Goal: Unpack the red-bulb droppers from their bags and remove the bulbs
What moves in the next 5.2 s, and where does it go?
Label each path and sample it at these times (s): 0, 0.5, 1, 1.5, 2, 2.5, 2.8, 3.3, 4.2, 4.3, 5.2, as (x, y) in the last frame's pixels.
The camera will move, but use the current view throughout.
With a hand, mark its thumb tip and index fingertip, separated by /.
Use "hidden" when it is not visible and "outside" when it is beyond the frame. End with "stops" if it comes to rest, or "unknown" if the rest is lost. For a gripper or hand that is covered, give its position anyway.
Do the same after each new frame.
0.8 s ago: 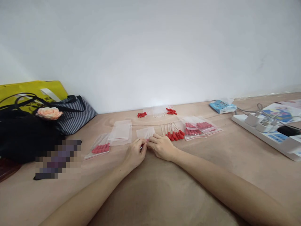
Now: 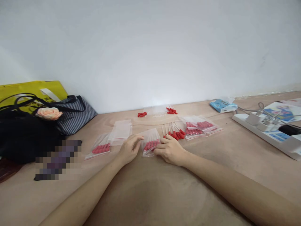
clear zip bag: (151, 143) (151, 144) (151, 148) (150, 157) (150, 156) (150, 156) (149, 156) (151, 157) (152, 156) (152, 156) (149, 160)
bunch of red-bulb droppers: (150, 144) (152, 145) (151, 149) (151, 156) (150, 153) (155, 152) (156, 152) (157, 154) (175, 133) (177, 127) (161, 133)
left hand: (140, 142)/(144, 140) (143, 154)/(145, 154) (147, 153)/(149, 147) (151, 163)/(154, 148) (150, 158)/(152, 148) (150, 159)/(153, 148) (150, 159)/(153, 148) (150, 159)/(152, 149) (148, 160)/(152, 149) (148, 160)/(151, 146) (162, 135)/(159, 131)
right hand: (156, 152)/(157, 155) (161, 150)/(162, 151) (159, 155)/(160, 153) (156, 158)/(157, 153) (154, 166)/(155, 152) (160, 157)/(160, 148) (155, 161)/(156, 154) (157, 161)/(158, 156) (185, 129)/(185, 125) (185, 124)/(187, 121) (166, 130)/(166, 131)

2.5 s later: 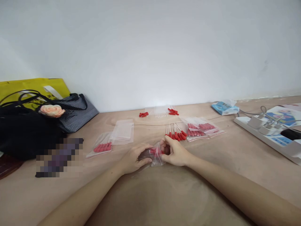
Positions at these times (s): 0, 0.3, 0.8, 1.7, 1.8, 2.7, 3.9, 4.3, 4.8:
clear zip bag: (151, 156) (150, 157) (152, 157) (153, 156) (153, 156) (150, 161) (155, 164) stops
bunch of red-bulb droppers: (157, 152) (158, 152) (159, 154) (177, 134) (179, 128) (163, 134) stops
red-bulb dropper: hidden hidden hidden (156, 151) (156, 151) (151, 150) (158, 156) (160, 157) (165, 156)
left hand: (151, 160)/(154, 148) (151, 159)/(154, 149) (151, 160)/(154, 149) (150, 160)/(153, 150) (150, 161)/(152, 147) (163, 135)/(161, 132) (156, 163)/(161, 153) stops
right hand: (162, 157)/(161, 149) (156, 162)/(157, 154) (159, 162)/(159, 156) (187, 131)/(187, 126) (187, 125)/(189, 122) (168, 131)/(167, 132) (163, 162)/(161, 156) (166, 160)/(167, 156) (171, 160)/(171, 156)

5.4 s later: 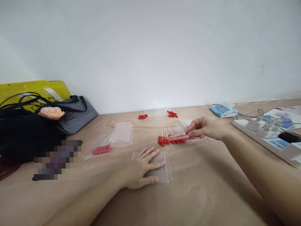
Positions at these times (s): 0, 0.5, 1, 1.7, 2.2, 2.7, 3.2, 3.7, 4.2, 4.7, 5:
clear zip bag: (154, 168) (154, 168) (154, 168) (143, 164) (118, 134) stops
clear zip bag: (99, 147) (99, 147) (99, 147) (99, 147) (99, 147) (106, 158) (121, 181) (147, 157) (146, 157) (147, 159) (147, 160)
red-bulb dropper: (181, 135) (166, 135) (166, 136) (166, 135) hidden hidden hidden hidden hidden hidden hidden
bunch of red-bulb droppers: (100, 148) (100, 148) (100, 148) (100, 148) (100, 148) (106, 159) (119, 182) (149, 159) (152, 159) (151, 160) (152, 162)
pair of red-bulb droppers: hidden hidden hidden hidden hidden hidden (120, 165) (147, 148) hidden hidden hidden
right hand: (189, 136)/(188, 133) (170, 133)/(169, 135) (165, 136)/(167, 138) (173, 151)/(173, 152) (171, 152)/(172, 153) (171, 152)/(171, 154) (166, 156)/(165, 154) (166, 157)/(163, 156) (167, 160)/(162, 159) stops

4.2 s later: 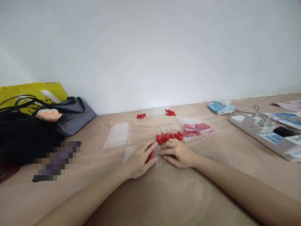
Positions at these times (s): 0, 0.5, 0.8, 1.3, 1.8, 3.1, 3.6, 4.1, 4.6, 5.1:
left hand: (156, 160)/(158, 145) (159, 163)/(161, 145) (162, 170)/(161, 144) (160, 163)/(161, 148) (159, 161)/(161, 151) (158, 154)/(159, 157) (157, 152)/(158, 157) (157, 153)/(159, 158) (157, 155)/(161, 157) (159, 156)/(158, 160)
right hand: (165, 158)/(160, 157) (166, 157)/(161, 158) (165, 157)/(160, 157) (164, 157)/(160, 157) (163, 157)/(161, 158) (163, 152)/(162, 154) (161, 155)/(161, 155) stops

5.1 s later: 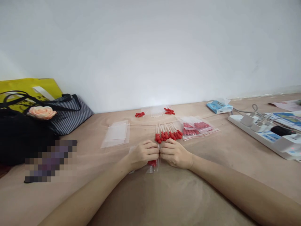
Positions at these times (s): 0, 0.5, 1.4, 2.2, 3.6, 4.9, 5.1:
bunch of red-bulb droppers: (150, 163) (150, 157) (152, 157) (158, 154) (179, 122) (154, 134) (152, 134)
left hand: (158, 155)/(157, 159) (148, 148)/(156, 149) (147, 159)/(151, 149) (146, 158)/(149, 149) (146, 158)/(149, 151) (151, 138)/(149, 134) (148, 133)/(148, 131)
right hand: (161, 156)/(161, 158) (165, 154)/(165, 157) (159, 166)/(161, 152) (163, 159)/(160, 154) (180, 123)/(181, 121) (167, 134)/(167, 136) (169, 144)/(169, 145)

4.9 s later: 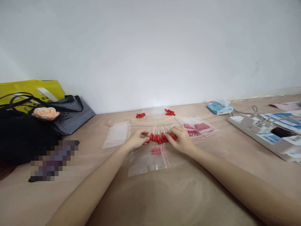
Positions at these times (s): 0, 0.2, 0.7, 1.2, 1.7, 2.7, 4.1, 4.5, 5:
clear zip bag: (148, 160) (148, 160) (151, 159) (157, 166) (171, 160) (168, 162) (160, 156) stops
pair of red-bulb droppers: (151, 152) (151, 152) (154, 153) (158, 157) (163, 160) (157, 164) (137, 134) (144, 136) (147, 136)
left hand: (152, 138)/(150, 134) (149, 133)/(149, 132) (153, 158)/(152, 146) (158, 157)/(154, 154) (149, 153)/(144, 157) (154, 167)/(155, 168) (141, 134)/(138, 135) (145, 134)/(143, 138) (143, 134)/(143, 136)
right hand: (168, 135)/(167, 137) (170, 144)/(169, 146) (164, 149)/(159, 149) (165, 140)/(168, 152) (168, 153)/(169, 158) (165, 150)/(160, 149) (165, 168)/(161, 151) stops

